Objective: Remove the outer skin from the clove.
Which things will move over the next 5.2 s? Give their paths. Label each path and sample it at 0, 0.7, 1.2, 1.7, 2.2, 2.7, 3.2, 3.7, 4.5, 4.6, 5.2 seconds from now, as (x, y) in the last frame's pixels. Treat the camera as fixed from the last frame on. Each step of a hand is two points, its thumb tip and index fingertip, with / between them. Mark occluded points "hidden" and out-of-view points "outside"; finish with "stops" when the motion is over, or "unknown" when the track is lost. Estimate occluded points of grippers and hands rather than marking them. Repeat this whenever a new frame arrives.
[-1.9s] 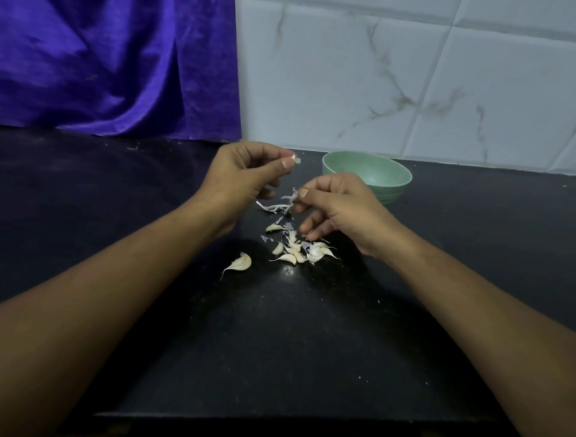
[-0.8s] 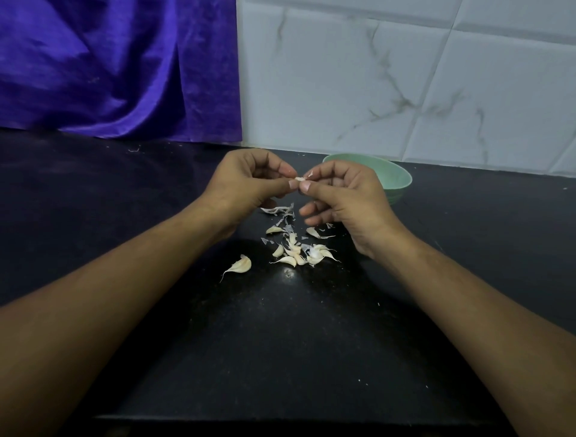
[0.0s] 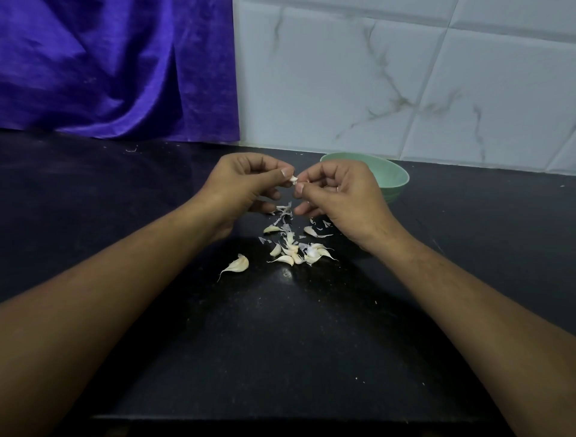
left hand: (291, 172)/(290, 174) (293, 178)/(294, 178) (296, 181)/(296, 178) (299, 175)/(300, 178) (297, 178)/(296, 177) (299, 184)/(295, 188) (300, 184)/(298, 200) (293, 187)/(292, 193) (285, 182)/(284, 192) (284, 180)/(285, 189) (290, 182)/(289, 189)

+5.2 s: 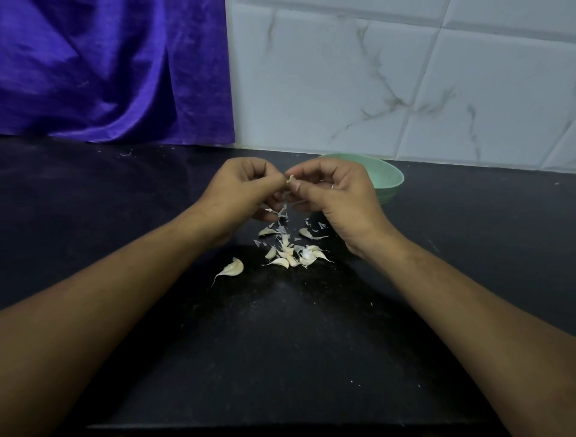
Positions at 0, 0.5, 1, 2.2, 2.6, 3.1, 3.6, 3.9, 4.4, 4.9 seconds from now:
small garlic clove: (291, 179) (295, 180) (292, 181) (289, 188) (291, 189) (293, 183) (311, 160) (298, 179) (291, 185) (291, 186)
left hand: (284, 184)/(283, 191) (290, 174)/(285, 192) (289, 182)/(287, 185) (283, 193)/(285, 199) (283, 187)/(284, 197) (286, 185)/(289, 193) (274, 183)/(274, 193) (283, 185)/(274, 190) (290, 179)/(284, 188) (283, 183)/(285, 190)
right hand: (292, 186)/(290, 177) (297, 179)/(299, 172) (295, 190)/(295, 183) (291, 198)/(294, 192) (288, 197)/(294, 189) (288, 192)/(291, 181) (307, 170)/(309, 158) (297, 187)/(302, 176) (292, 195)/(295, 185) (294, 192)/(294, 186)

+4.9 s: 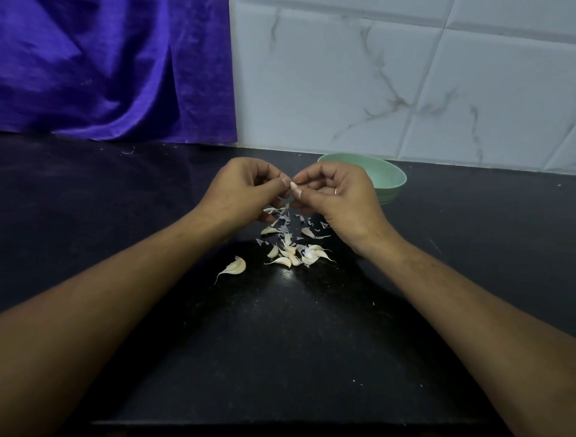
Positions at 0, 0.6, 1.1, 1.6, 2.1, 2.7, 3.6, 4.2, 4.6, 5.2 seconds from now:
small garlic clove: (293, 186) (289, 184) (293, 183) (296, 181) (303, 178) (293, 185) (291, 187) (298, 177) (294, 183) (291, 186)
left hand: (286, 182)/(288, 189) (280, 184)/(284, 193) (288, 183)/(291, 192) (286, 185)/(288, 196) (277, 175)/(277, 191) (291, 181)/(287, 188) (287, 186)/(286, 193) (273, 185)/(281, 200) (286, 187)/(279, 188) (286, 174)/(281, 187)
right hand: (296, 191)/(297, 185) (293, 191)/(293, 184) (298, 188)/(294, 182) (301, 181)/(304, 173) (304, 184)/(299, 173) (294, 193)/(297, 188) (298, 190)/(295, 190) (300, 186)/(296, 181) (299, 188)/(293, 180) (295, 193)/(295, 186)

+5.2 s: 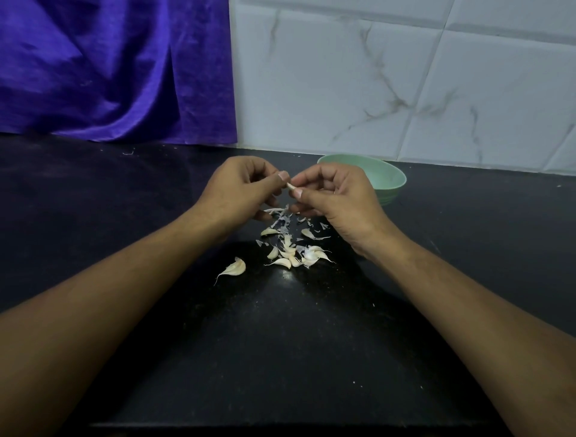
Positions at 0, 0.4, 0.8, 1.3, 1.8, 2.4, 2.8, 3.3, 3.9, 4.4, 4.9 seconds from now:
small garlic clove: (291, 187) (291, 192) (289, 190) (293, 188) (291, 180) (292, 178) (313, 162) (294, 180) (294, 187) (332, 142) hidden
left hand: (285, 175)/(281, 188) (283, 184)/(282, 200) (284, 183)/(279, 199) (288, 182)/(285, 198) (287, 181)/(292, 193) (291, 180)/(291, 197) (279, 184)/(285, 201) (295, 184)/(290, 185) (282, 186)/(286, 198) (285, 172)/(268, 205) (289, 191)/(285, 198)
right hand: (295, 194)/(295, 187) (296, 195)/(295, 189) (296, 192)/(293, 188) (299, 186)/(294, 186) (299, 178)/(295, 180) (297, 181)/(297, 182) (317, 164)/(310, 156) (302, 183)/(301, 178) (297, 192)/(295, 188) (336, 148)/(333, 141) (366, 143)/(358, 143)

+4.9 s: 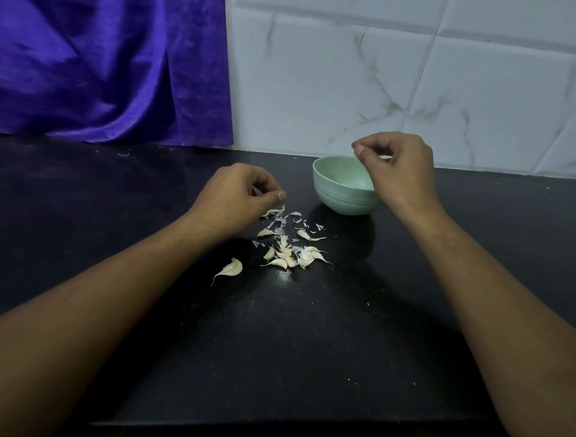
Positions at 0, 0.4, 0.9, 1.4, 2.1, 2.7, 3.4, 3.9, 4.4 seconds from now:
small garlic clove: (304, 234) (304, 234) (301, 233) (293, 197) (293, 195) (292, 188) (278, 173) (288, 188) (294, 191)
left hand: (285, 193)/(281, 200) (279, 182)/(286, 192) (278, 197)/(288, 195) (292, 193)/(285, 203) (289, 195)/(289, 193) (288, 191)/(291, 184) (282, 179)/(280, 174) (286, 186)/(282, 186) (290, 191)/(288, 190)
right hand: (361, 146)/(353, 146) (301, 199)/(303, 213) (305, 234)/(304, 232) (297, 204)/(293, 200) (296, 202)/(293, 201) (295, 196)/(289, 197) (293, 204)/(296, 205) (290, 193)/(290, 195) (298, 199)/(295, 201)

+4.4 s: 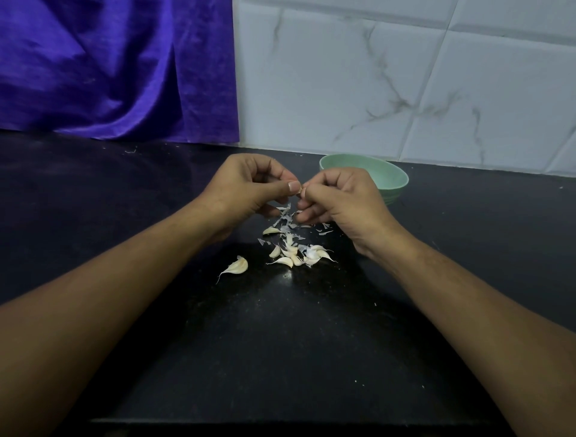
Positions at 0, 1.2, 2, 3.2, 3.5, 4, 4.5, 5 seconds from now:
small garlic clove: (301, 188) (302, 176) (294, 170) (298, 174) (299, 181) (299, 184) (301, 180) (298, 189)
left hand: (296, 188)/(294, 187) (302, 183)/(300, 175) (290, 179)/(296, 170) (290, 176)/(293, 173) (291, 181)/(295, 178) (293, 183)/(296, 180) stops
right hand: (304, 197)/(301, 199) (306, 189)/(297, 191) (307, 183)/(302, 188) (304, 177)/(302, 182) (304, 183)/(301, 186) (305, 189)/(302, 189) (304, 188)/(300, 189) (298, 199)/(297, 201)

